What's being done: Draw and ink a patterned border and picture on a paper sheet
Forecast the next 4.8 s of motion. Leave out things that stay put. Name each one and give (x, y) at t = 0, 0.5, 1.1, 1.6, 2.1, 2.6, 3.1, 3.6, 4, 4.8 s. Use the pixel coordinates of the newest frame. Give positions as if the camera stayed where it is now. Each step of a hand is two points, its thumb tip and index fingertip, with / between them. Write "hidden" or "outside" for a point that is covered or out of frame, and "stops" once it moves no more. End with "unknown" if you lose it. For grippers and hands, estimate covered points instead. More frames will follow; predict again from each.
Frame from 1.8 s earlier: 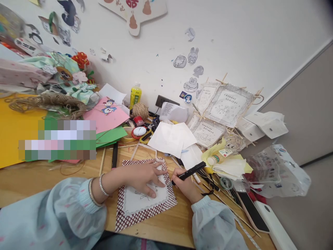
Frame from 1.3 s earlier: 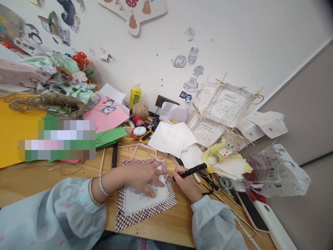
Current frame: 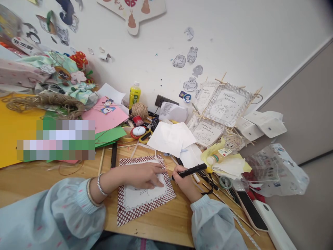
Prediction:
paper sheet with red crosshatch border: (144, 187) (144, 183) (144, 183) (144, 183) (144, 183) (144, 183) (144, 180) stops
black marker pen: (189, 172) (191, 171) (189, 172) (191, 171) (190, 171) (189, 172) (192, 171) (190, 173) (188, 177) (185, 180)
left hand: (155, 187)/(164, 191) (155, 181)/(164, 187) (152, 190)/(163, 186) (153, 190)/(165, 186) (152, 190)/(164, 187) (153, 190)/(165, 187) (153, 185)/(165, 181) stops
right hand: (174, 172)/(176, 178) (175, 172)/(176, 178) (173, 172)/(175, 179) (175, 172)/(176, 178) (175, 170)/(177, 176) (173, 176)/(176, 182) (176, 170)/(178, 176) (173, 174)/(175, 180) (170, 177)/(172, 184) (167, 184)/(171, 190)

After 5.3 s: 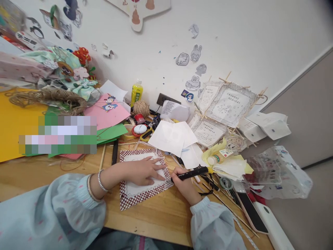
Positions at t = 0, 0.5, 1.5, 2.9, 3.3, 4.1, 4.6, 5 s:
right hand: (173, 174)/(176, 180) (175, 169)/(178, 175) (174, 172)/(176, 179) (171, 179)/(172, 187) (175, 169)/(177, 176) (174, 170)/(177, 176) (174, 172)/(176, 178) (172, 174)/(175, 181)

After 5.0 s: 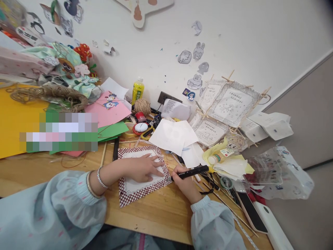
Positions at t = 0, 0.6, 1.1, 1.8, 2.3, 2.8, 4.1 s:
black marker pen: (190, 173) (193, 169) (191, 171) (190, 171) (193, 169) (191, 169) (180, 176)
left hand: (151, 179)/(165, 177) (152, 180)/(164, 178) (149, 177)/(166, 182) (151, 178)/(166, 185) (149, 179)/(166, 183) (150, 178)/(166, 184) (141, 157)/(148, 147)
right hand: (173, 172)/(175, 179) (176, 171)/(177, 177) (174, 171)/(176, 177) (174, 170)/(177, 177) (176, 168)/(178, 174) (175, 169)/(177, 174) (170, 165)/(167, 156)

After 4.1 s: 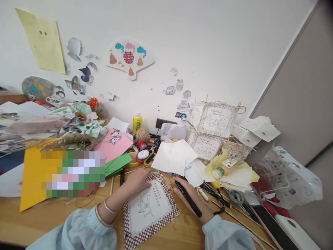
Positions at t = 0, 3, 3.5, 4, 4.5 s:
paper sheet with red crosshatch border: (149, 208) (155, 224) (163, 223) (160, 226) (160, 227)
black marker pen: (188, 198) (203, 189) (200, 190) (197, 187) (197, 190)
left hand: (148, 185)/(153, 173) (156, 188)/(170, 176) (173, 240)/(177, 214) (170, 232)/(176, 207) (172, 232)/(176, 207)
right hand: (176, 188)/(172, 179) (184, 183)/(182, 189) (181, 184)/(180, 183) (180, 189)/(184, 198) (179, 191)/(183, 200)

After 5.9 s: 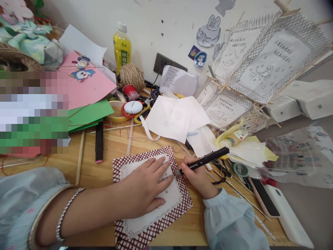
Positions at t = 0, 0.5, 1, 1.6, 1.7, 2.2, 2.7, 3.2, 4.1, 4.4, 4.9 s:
paper sheet with red crosshatch border: (151, 196) (151, 195) (151, 196) (151, 196) (151, 196) (141, 184) stops
black marker pen: (204, 160) (202, 159) (200, 159) (199, 160) (199, 160) (214, 162) (205, 166) (205, 165) (207, 163) (205, 165) (208, 164)
left hand: (166, 201)/(174, 178) (166, 201)/(173, 177) (166, 201)/(173, 177) (166, 201)/(173, 177) (166, 201)/(173, 177) (163, 179)/(168, 168) (162, 187)/(168, 178) (162, 188)/(168, 180) stops
right hand: (180, 163)/(185, 174) (179, 165)/(185, 175) (178, 166)/(185, 176) (177, 168)/(184, 177) (177, 168)/(184, 177) (187, 157)/(187, 159) (179, 161)/(182, 170) (179, 162)/(182, 170) (182, 162)/(183, 171) (180, 163)/(184, 173) (181, 162)/(182, 171)

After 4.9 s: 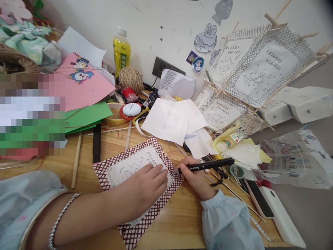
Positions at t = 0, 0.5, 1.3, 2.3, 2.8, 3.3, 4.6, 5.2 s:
paper sheet with red crosshatch border: (139, 187) (139, 188) (142, 190) (143, 193) (146, 196) (146, 196) (147, 199) (149, 201)
left hand: (160, 191)/(165, 183) (160, 191)/(166, 183) (161, 199)/(168, 189) (161, 202)/(168, 192) (161, 208)/(167, 203) (161, 208)/(165, 203) (162, 216)/(167, 205) (164, 212)/(168, 191)

